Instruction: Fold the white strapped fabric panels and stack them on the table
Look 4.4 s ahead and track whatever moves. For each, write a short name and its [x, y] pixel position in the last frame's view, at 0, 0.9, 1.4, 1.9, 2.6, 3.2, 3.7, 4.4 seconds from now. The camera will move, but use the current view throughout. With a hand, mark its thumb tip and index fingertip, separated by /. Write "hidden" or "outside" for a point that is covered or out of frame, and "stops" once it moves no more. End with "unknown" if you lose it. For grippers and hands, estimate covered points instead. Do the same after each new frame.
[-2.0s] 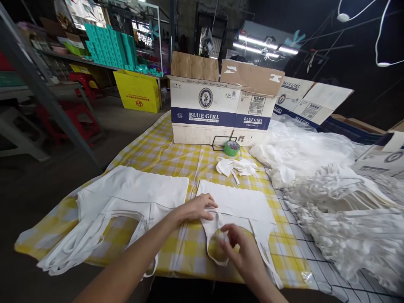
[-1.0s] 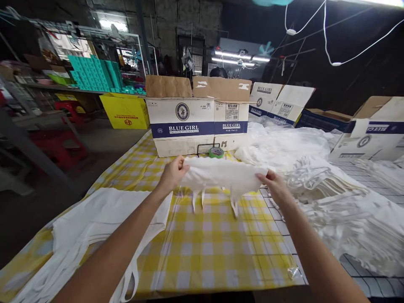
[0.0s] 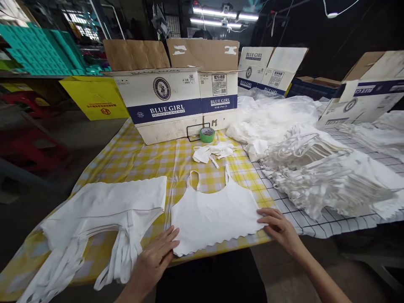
white strapped scalloped top: [216, 217] hidden hidden [8, 282] [107, 211] [108, 204] [118, 199] [100, 208]
white strapped scalloped top: [213, 152] [213, 152] [213, 152] [213, 152] [213, 152] [213, 152] [212, 152] [198, 159]

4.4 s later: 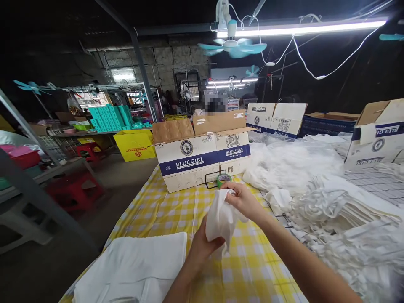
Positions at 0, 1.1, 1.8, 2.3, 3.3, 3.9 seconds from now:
white strapped scalloped top: [221, 217] [230, 252] [237, 259] [238, 261] [237, 222] [239, 248]
left hand: [222, 238]/[213, 217] [211, 265]/[211, 259] [202, 249]/[203, 243] [208, 255]/[210, 247] [183, 211]/[186, 205] [198, 226]/[204, 220]
right hand: [226, 194]/[222, 195] [250, 232]/[249, 234] [258, 229]/[259, 233] [259, 232]/[262, 237] [284, 220]/[281, 219] [285, 225]/[280, 220]

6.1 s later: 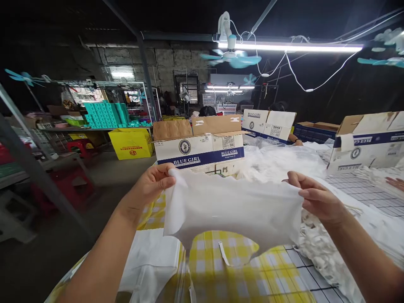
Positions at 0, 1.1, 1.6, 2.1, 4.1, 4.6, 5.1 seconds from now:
white strapped scalloped top: [232, 209] [254, 219] [276, 208] [262, 232] [228, 231] [226, 243] [227, 240]
left hand: [175, 179]/[174, 180] [166, 185]/[168, 186] [163, 182]/[162, 172] [180, 192]/[183, 183] outside/[209, 289] unknown

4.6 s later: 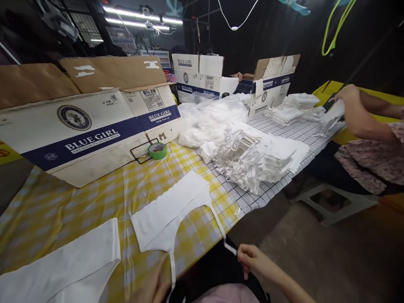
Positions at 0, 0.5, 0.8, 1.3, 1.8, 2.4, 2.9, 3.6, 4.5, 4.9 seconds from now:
right hand: [237, 251]/[240, 258] [226, 245]/[226, 252] [225, 241]/[220, 234] [237, 253]/[237, 268] [259, 262]/[259, 265] [198, 190]/[195, 180] [233, 249]/[230, 237] [275, 230]/[281, 241] [226, 198]/[220, 201] [216, 207]/[212, 209]

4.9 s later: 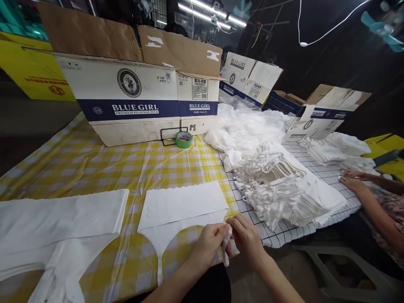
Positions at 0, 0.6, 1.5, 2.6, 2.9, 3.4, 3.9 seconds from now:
white strapped scalloped top: [183, 209] [180, 209] [179, 210] [181, 209] [179, 210] [185, 214] [183, 220]
left hand: [228, 223]/[231, 236] [205, 210]/[206, 211] [206, 208]/[205, 211] [205, 209]/[206, 211] [203, 214]/[206, 210] [167, 228]/[173, 212] [151, 243]/[159, 222]
right hand: [233, 225]/[226, 225] [213, 209]/[210, 211] [205, 206]/[204, 206] [212, 209]/[207, 213] [212, 217]/[207, 213] [248, 269]/[241, 256] outside

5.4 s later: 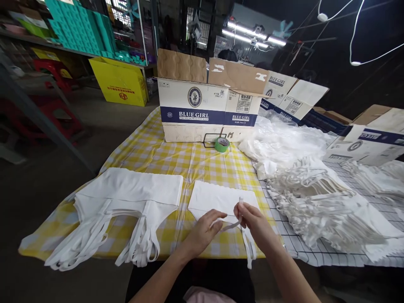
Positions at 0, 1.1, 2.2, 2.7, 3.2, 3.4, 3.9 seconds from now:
white strapped scalloped top: [222, 203] [227, 206] [229, 208] [229, 208] [229, 206] stops
left hand: [222, 222]/[228, 217] [212, 210]/[212, 213] [215, 206]/[212, 207] [213, 206]/[213, 207] [202, 204]/[209, 199] [204, 190]/[205, 179] [200, 188]/[196, 177]
right hand: [240, 202]/[238, 216] [218, 211]/[217, 216] [216, 202]/[213, 205] [219, 202]/[215, 206] [221, 245]/[214, 232] [241, 211]/[238, 203] [254, 196]/[255, 193]

